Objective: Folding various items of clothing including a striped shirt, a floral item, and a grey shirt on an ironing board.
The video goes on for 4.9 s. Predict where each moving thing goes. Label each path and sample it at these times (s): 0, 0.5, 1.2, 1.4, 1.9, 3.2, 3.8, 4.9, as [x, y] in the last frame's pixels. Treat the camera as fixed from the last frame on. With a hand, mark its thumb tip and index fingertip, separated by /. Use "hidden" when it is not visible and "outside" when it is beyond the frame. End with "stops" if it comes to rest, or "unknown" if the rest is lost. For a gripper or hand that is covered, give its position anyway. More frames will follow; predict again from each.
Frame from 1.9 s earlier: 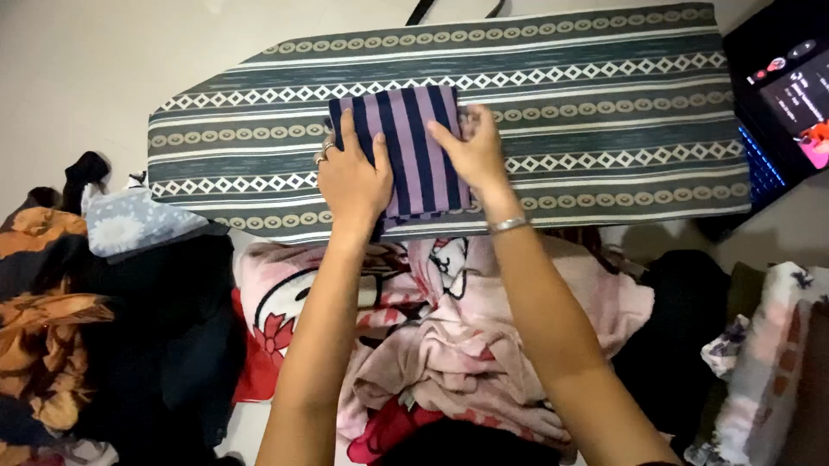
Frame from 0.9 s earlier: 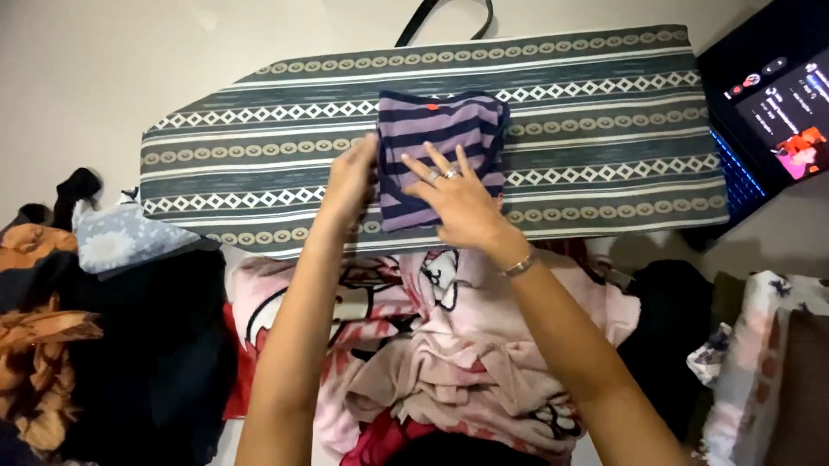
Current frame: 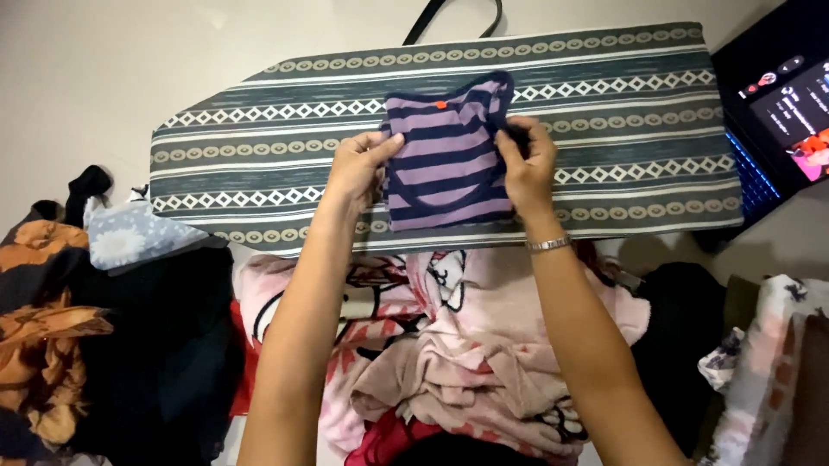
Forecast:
purple and navy striped shirt: [448, 155] [445, 158] [537, 221] [590, 251] outside outside outside hidden
left hand: [400, 143]/[396, 145] [408, 137]/[385, 121] [514, 212]/[496, 178] [563, 234]/[545, 195] [779, 381]/outside outside outside [284, 276]/[256, 252]
right hand: [497, 134]/[503, 125] [476, 140]/[506, 119] [560, 223]/[555, 203] [610, 259]/[609, 238] outside outside outside [286, 296]/[252, 256]

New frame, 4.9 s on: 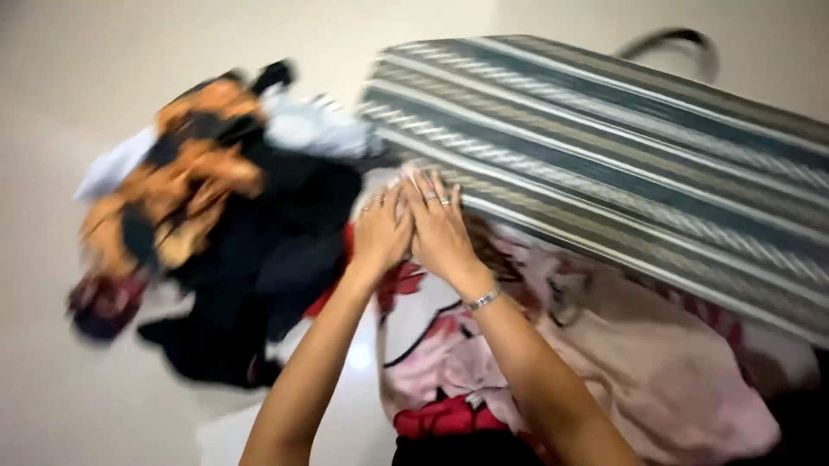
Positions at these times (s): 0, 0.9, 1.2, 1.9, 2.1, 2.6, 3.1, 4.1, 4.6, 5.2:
light blue floral garment: [315, 129] [315, 129] [297, 127] [312, 157] [346, 151] [612, 47] [686, 175] [726, 201] [713, 218] [587, 195]
grey shirt: hidden [347, 156] [298, 162] [277, 182] [294, 185] [533, 109] [590, 141] [494, 131] [258, 210] [307, 225]
left hand: [411, 208]/[397, 178] [349, 162]/[355, 173] [338, 135]/[356, 151] [346, 223]/[329, 210] [361, 237]/[321, 202] [557, 238]/[572, 163] [605, 213]/[613, 166] [421, 120]/[436, 124] [197, 227]/[203, 220] [559, 206]/[577, 201]
right hand: [412, 223]/[407, 176] [342, 215]/[350, 198] [357, 189]/[363, 164] [302, 210]/[332, 157] [343, 206]/[344, 189] [607, 179]/[571, 127] [642, 181]/[617, 157] [782, 229]/[761, 206] [786, 222]/[749, 181] [618, 203]/[643, 177]

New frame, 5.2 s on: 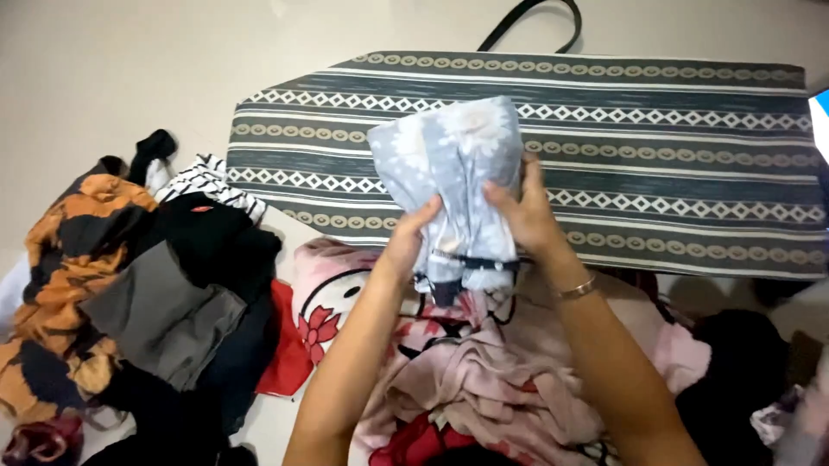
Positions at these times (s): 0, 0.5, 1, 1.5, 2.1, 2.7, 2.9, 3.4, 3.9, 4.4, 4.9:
light blue floral garment: [453, 188] [471, 165] [467, 161] [490, 154] [497, 152] [491, 146] [491, 146] [503, 144] [496, 147] [493, 156] [492, 136]
left hand: [438, 203]/[459, 191] [405, 159]/[421, 158] [508, 167]/[443, 129] [329, 134]/[335, 99] [341, 155]/[331, 141] [397, 159]/[396, 158] [402, 179]/[400, 173] [472, 208]/[474, 176] [352, 206]/[367, 191] [348, 123]/[332, 109] [362, 207]/[368, 196]
right hand: [487, 185]/[505, 152] [559, 139]/[549, 140] [523, 161]/[558, 139] [640, 153]/[660, 135] [658, 155]/[685, 133] [581, 159]/[573, 145] [583, 175]/[572, 164] [573, 181]/[566, 171] [629, 188]/[614, 174] [604, 110]/[620, 99] [556, 208]/[554, 202]

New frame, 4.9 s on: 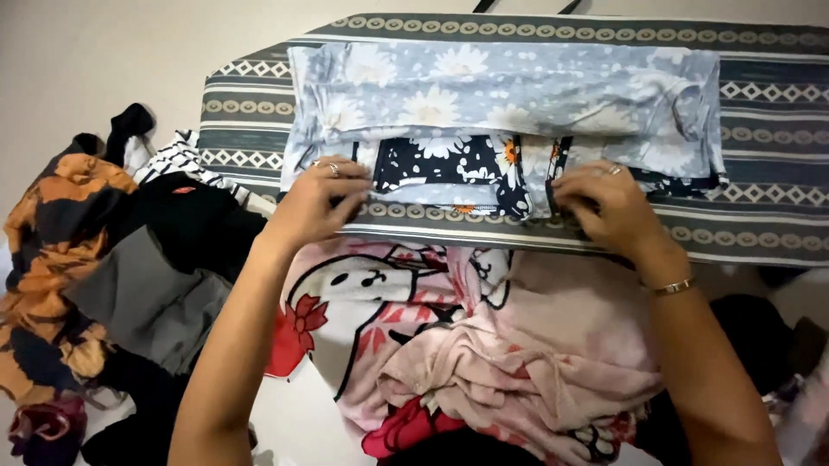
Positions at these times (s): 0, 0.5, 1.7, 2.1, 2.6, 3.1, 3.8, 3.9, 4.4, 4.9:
left hand: [361, 199]/[367, 188] [356, 177]/[360, 169] [392, 173]/[395, 167] [379, 216]/[376, 187] [306, 217]/[313, 201] [369, 114]/[370, 84] [334, 189]/[340, 176] [334, 194]/[338, 183] [342, 193]/[337, 191] [435, 158]/[416, 109]
right hand: [565, 205]/[562, 198] [545, 179]/[543, 168] [508, 191]/[509, 174] [502, 204]/[510, 162] [508, 196]/[517, 177] [589, 122]/[576, 101] [631, 182]/[625, 184] [639, 193]/[631, 182] [602, 210]/[628, 196] [484, 171]/[494, 125]

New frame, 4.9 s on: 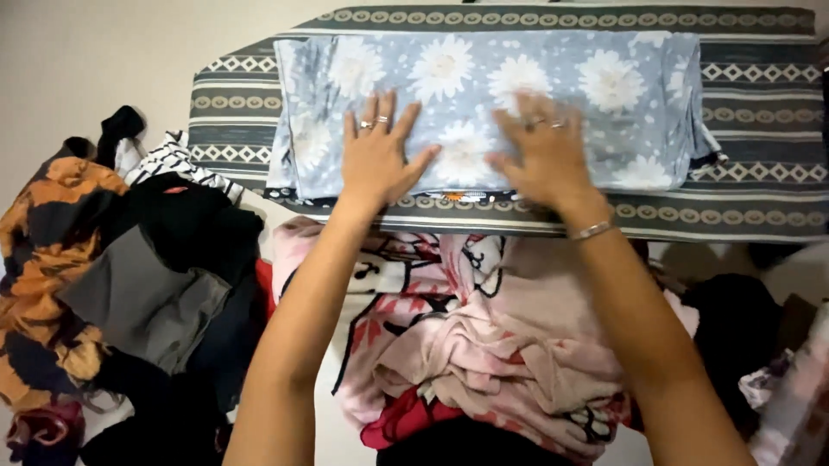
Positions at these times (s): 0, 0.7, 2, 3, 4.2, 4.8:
light blue floral garment: [487, 114] [485, 122] [362, 127] [368, 126] [380, 127] [381, 127]
left hand: [436, 148]/[414, 99] [387, 121]/[352, 96] [512, 191]/[507, 151] [504, 120]/[509, 161] [564, 207]/[559, 159] [553, 200]/[560, 160]
right hand: [485, 160]/[493, 114] [642, 130]/[701, 99] [540, 155]/[575, 133] [540, 183]/[566, 116] [568, 163]/[570, 154] [569, 163]/[571, 155]

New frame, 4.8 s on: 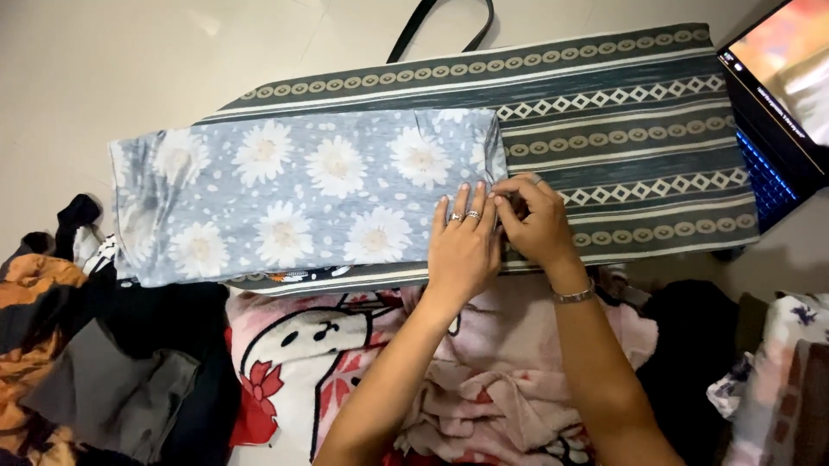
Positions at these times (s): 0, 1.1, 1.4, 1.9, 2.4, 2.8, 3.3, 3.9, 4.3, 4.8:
light blue floral garment: [308, 194] [358, 194] [362, 191] [363, 193] [364, 192] [321, 205] [311, 205] [305, 207] [305, 204] [341, 198]
left hand: [493, 234]/[490, 195] [545, 223]/[552, 189] [545, 223]/[552, 191] [549, 227]/[554, 191] [549, 219]/[554, 192] [429, 222]/[439, 204] [368, 229]/[375, 224] [372, 200]/[363, 167] [373, 196]/[343, 163] [414, 188]/[375, 158]
right hand: [499, 197]/[498, 189] [523, 118]/[544, 119] [550, 91]/[565, 96] [499, 109]/[508, 108] [540, 138]/[566, 130] [436, 108]/[454, 94] [350, 186]/[352, 176] [376, 172]/[378, 132] [415, 166]/[436, 135] [460, 181]/[470, 154]

